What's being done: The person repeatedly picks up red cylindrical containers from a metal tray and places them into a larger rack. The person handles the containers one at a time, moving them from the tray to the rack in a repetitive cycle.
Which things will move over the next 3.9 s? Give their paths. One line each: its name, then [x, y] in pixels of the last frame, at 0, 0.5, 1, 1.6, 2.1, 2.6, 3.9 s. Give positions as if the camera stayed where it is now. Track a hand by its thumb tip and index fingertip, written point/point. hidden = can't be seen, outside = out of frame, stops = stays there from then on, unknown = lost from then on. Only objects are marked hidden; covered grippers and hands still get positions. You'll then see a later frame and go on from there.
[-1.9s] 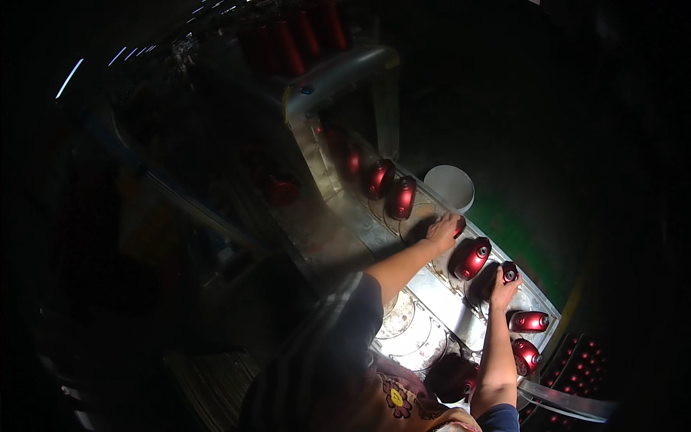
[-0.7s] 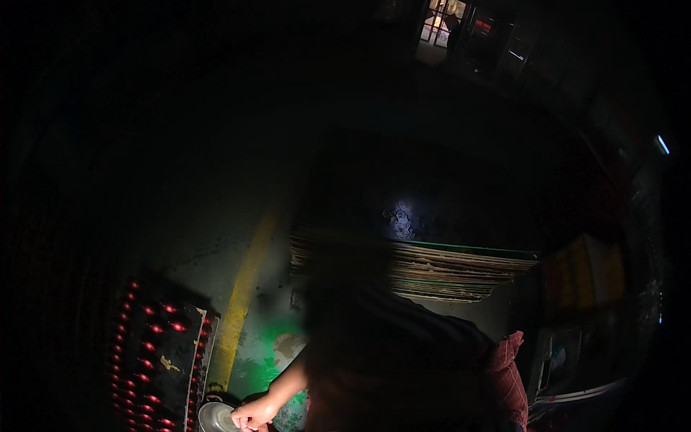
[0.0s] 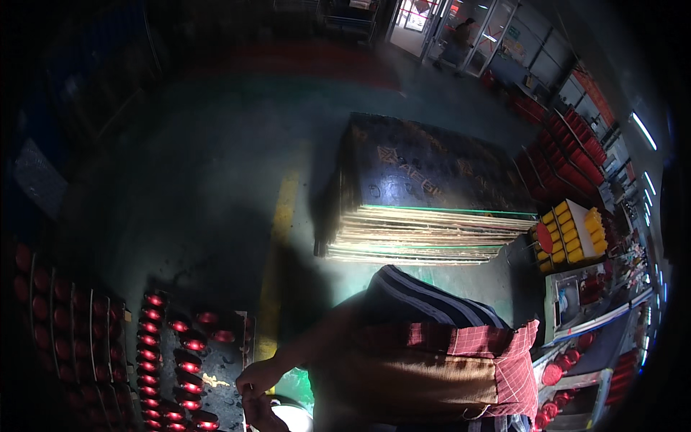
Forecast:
red round bottle: [194, 345] [194, 345] [194, 345] [194, 345] [194, 345] [195, 350] outside
red round bottle: [206, 318] [206, 318] [206, 318] [206, 318] [207, 321] [225, 325] [332, 397]
red round bottle: [223, 336] [223, 336] [223, 336] [223, 336] [223, 336] [231, 340] [337, 429]
left hand: [259, 396]/[246, 387] [280, 418]/[270, 417] [288, 411]/[283, 409] [197, 378]/[194, 378] [191, 361]/[187, 359] [205, 351]/[199, 347] outside
right hand: [252, 400]/[244, 393] [243, 389]/[240, 392] [250, 370]/[248, 371] [222, 329]/[213, 323] [213, 329]/[209, 328] [242, 340]/[236, 344] [332, 421]/[334, 429]

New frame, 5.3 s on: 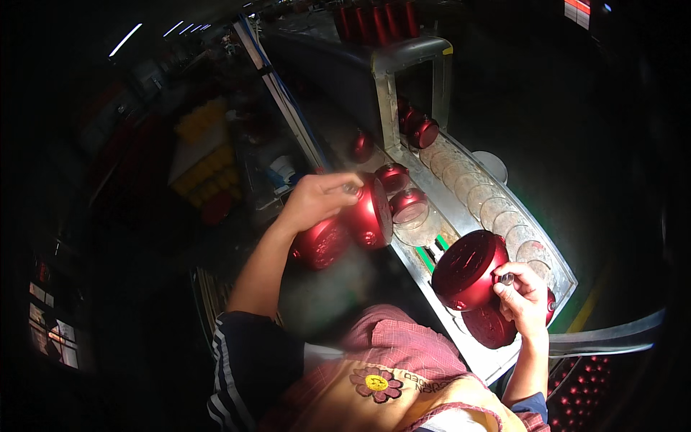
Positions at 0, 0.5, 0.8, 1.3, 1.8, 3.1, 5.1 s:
red round bottle: [321, 242] [382, 134] [424, 163] [422, 167] [411, 150] [456, 309] hidden
red round bottle: [367, 211] [417, 129] [456, 167] [451, 168] [440, 154] hidden hidden
red round bottle: [491, 322] [476, 227] [482, 238] [469, 229] [467, 215] [473, 341] hidden
red round bottle: [470, 270] [479, 185] [484, 199] [468, 196] [462, 186] hidden hidden
left hand: [357, 200]/[362, 186] [418, 126]/[427, 121] [455, 166]/[464, 165] [449, 173]/[456, 173] [434, 146]/[444, 143] [451, 318]/[462, 312] [491, 429]/[492, 428]
right hand: [498, 290]/[499, 275] [491, 188]/[494, 181] [486, 196]/[489, 191] [469, 195]/[470, 190] [463, 184]/[466, 178] [464, 339]/[492, 343] outside

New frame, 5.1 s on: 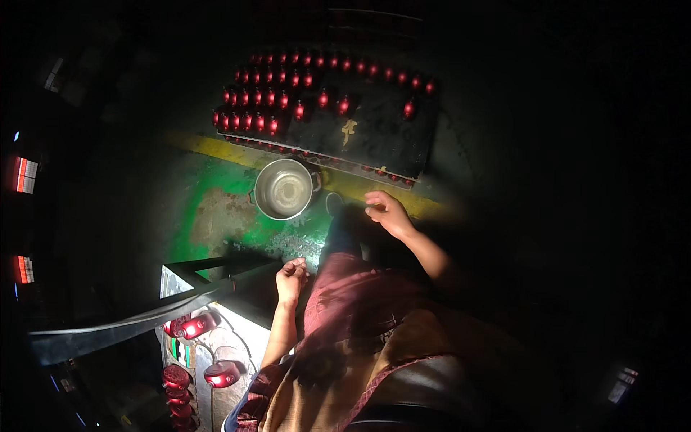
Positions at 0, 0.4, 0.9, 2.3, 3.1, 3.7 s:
red round bottle: [300, 109] [300, 109] [299, 108] [270, 204] [291, 112] [296, 110]
left hand: [304, 268]/[304, 264] [288, 143]/[285, 136] [306, 122]/[306, 107] [263, 204]/[268, 201] [302, 124]/[297, 110] [298, 109]/[299, 104]
right hand: [364, 215]/[363, 199] [367, 161]/[369, 153] [360, 209]/[356, 199] [361, 207]/[356, 201] [352, 202]/[350, 195] [402, 115]/[423, 109]

